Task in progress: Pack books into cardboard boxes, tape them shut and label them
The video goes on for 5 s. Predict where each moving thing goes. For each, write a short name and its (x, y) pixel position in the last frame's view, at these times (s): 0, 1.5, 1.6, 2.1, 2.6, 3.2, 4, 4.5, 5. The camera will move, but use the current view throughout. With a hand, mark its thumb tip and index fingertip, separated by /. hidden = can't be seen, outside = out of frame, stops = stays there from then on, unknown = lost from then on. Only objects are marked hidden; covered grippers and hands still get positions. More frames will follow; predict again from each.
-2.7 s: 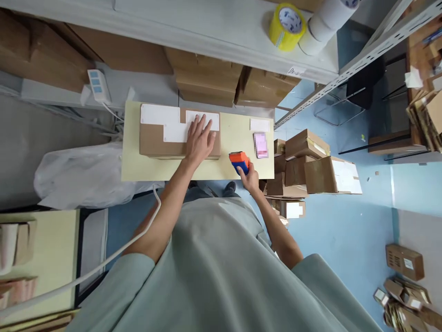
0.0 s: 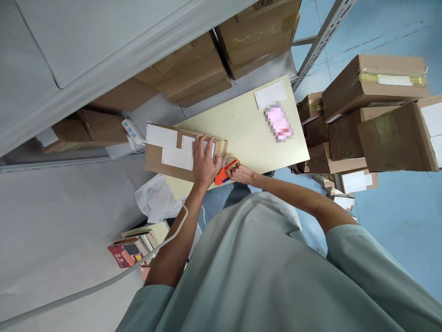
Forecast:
brown cardboard box with white labels: (185, 154) (176, 159) (179, 162) (189, 165) (191, 165) (185, 170) (187, 155) stops
orange and blue tape dispenser: (227, 172) (227, 167) (223, 177) (222, 174) (237, 125) (233, 154) (254, 140) (249, 131) (234, 136)
left hand: (219, 153)/(214, 137) (191, 132)/(171, 121) (200, 137)/(185, 125) (215, 151)/(209, 139) (214, 152)/(211, 139) (194, 141)/(184, 129) (220, 163)/(222, 153) stops
right hand: (232, 172)/(229, 173) (233, 168)/(229, 167) (229, 178)/(225, 178) (229, 177)/(226, 177) (239, 131)/(241, 129) (240, 154)/(237, 153) (256, 145)/(256, 142) (246, 141)/(252, 132) (236, 142)/(237, 142)

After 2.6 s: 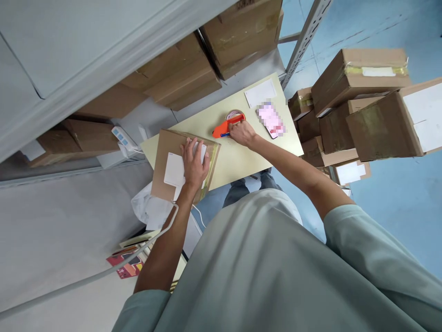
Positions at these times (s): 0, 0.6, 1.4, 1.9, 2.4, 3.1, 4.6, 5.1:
brown cardboard box with white labels: (185, 168) (179, 173) (180, 158) (181, 158) (178, 158) (170, 165) (185, 160) (188, 147)
orange and blue tape dispenser: (229, 125) (228, 154) (247, 139) (241, 130) (227, 136) (216, 127) outside outside
left hand: (208, 153)/(204, 141) (186, 143)/(176, 133) (215, 164)/(216, 154) (215, 163)/(217, 153) (215, 163)/(217, 152) (211, 160)/(216, 154) (157, 123)/(151, 120) (132, 133)/(150, 140)
right hand: (232, 130)/(233, 129) (234, 154)/(231, 153) (249, 144)/(250, 141) (240, 140)/(244, 131) (229, 142)/(231, 142) (210, 137)/(216, 130) (224, 150)/(221, 155) unknown

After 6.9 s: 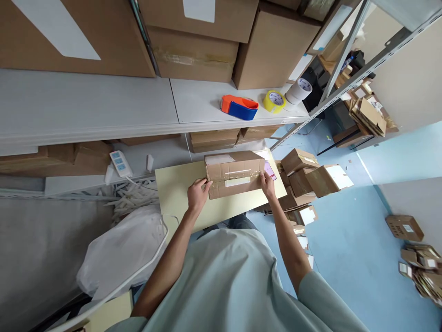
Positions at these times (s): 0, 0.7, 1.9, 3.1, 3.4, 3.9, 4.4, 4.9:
white shipping label: (262, 156) (262, 156) (259, 156) (264, 151) (253, 154) (250, 156) stops
left hand: (210, 182)/(212, 182) (203, 189)/(206, 185) (255, 164)/(253, 157) (258, 148)/(255, 152) (250, 150)/(248, 154) stops
right hand: (261, 172)/(257, 177) (265, 190)/(261, 188) (265, 158)/(264, 158) (260, 152)/(258, 154) (257, 150)/(256, 153) (252, 154)/(254, 157) stops

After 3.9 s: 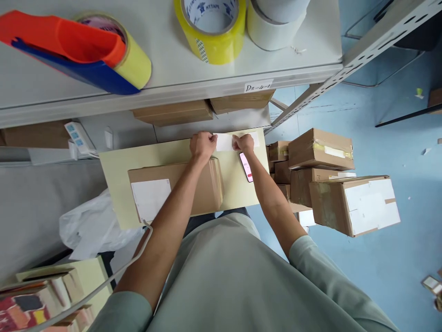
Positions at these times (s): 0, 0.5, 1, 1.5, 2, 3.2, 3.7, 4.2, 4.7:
white shipping label: (224, 142) (225, 143) (222, 145) (203, 159) (217, 186) (82, 231) (52, 229) (58, 226) (74, 224)
left hand: (215, 136)/(215, 140) (215, 136)/(214, 140) (208, 140)/(209, 144) (192, 172)/(192, 171) (200, 204)/(201, 200) outside/(72, 226) (18, 297)/(57, 279) (31, 297)/(69, 274) (53, 288)/(80, 271)
right hand: (234, 136)/(235, 144) (233, 135)/(234, 142) (234, 136)/(235, 142) (230, 143)/(225, 156) (235, 180)/(239, 186) (82, 256)/(86, 250) (75, 248)/(75, 242) (76, 253)/(76, 245) (96, 246)/(94, 239)

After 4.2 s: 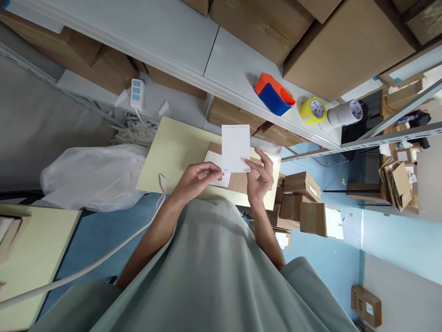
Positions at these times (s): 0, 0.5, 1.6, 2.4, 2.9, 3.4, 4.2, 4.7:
white shipping label: (235, 148) (243, 151) (234, 168) (230, 170) (233, 167) (228, 167) (233, 167) (224, 168)
white label backing paper: hidden hidden (223, 157) (218, 158) (227, 159) (223, 161) (109, 114) hidden
left hand: (225, 174)/(220, 177) (236, 174)/(231, 176) (228, 173)/(226, 176) (223, 171)/(218, 173) (226, 171)/(222, 171) (224, 172)/(221, 174) (103, 107)/(104, 112) (184, 131)/(171, 112)
right hand: (247, 163)/(242, 161) (259, 164)/(250, 162) (246, 171)/(245, 174) (244, 170)/(243, 173) (244, 170)/(240, 172) (233, 173)/(235, 173) (238, 165)/(241, 171) (234, 170)/(235, 175)

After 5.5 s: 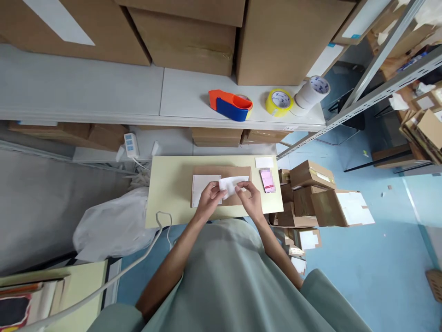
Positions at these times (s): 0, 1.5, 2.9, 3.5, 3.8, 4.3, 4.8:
white shipping label: (233, 185) (229, 196) (225, 187) stops
left hand: (228, 190)/(223, 187) (217, 197)/(217, 196) (211, 184)/(212, 187) stops
right hand: (237, 187)/(238, 186) (245, 194)/(245, 197) (238, 186)/(238, 188) (240, 189)/(240, 191) (237, 186)/(237, 189) (227, 193)/(228, 194) (216, 193)/(219, 194)

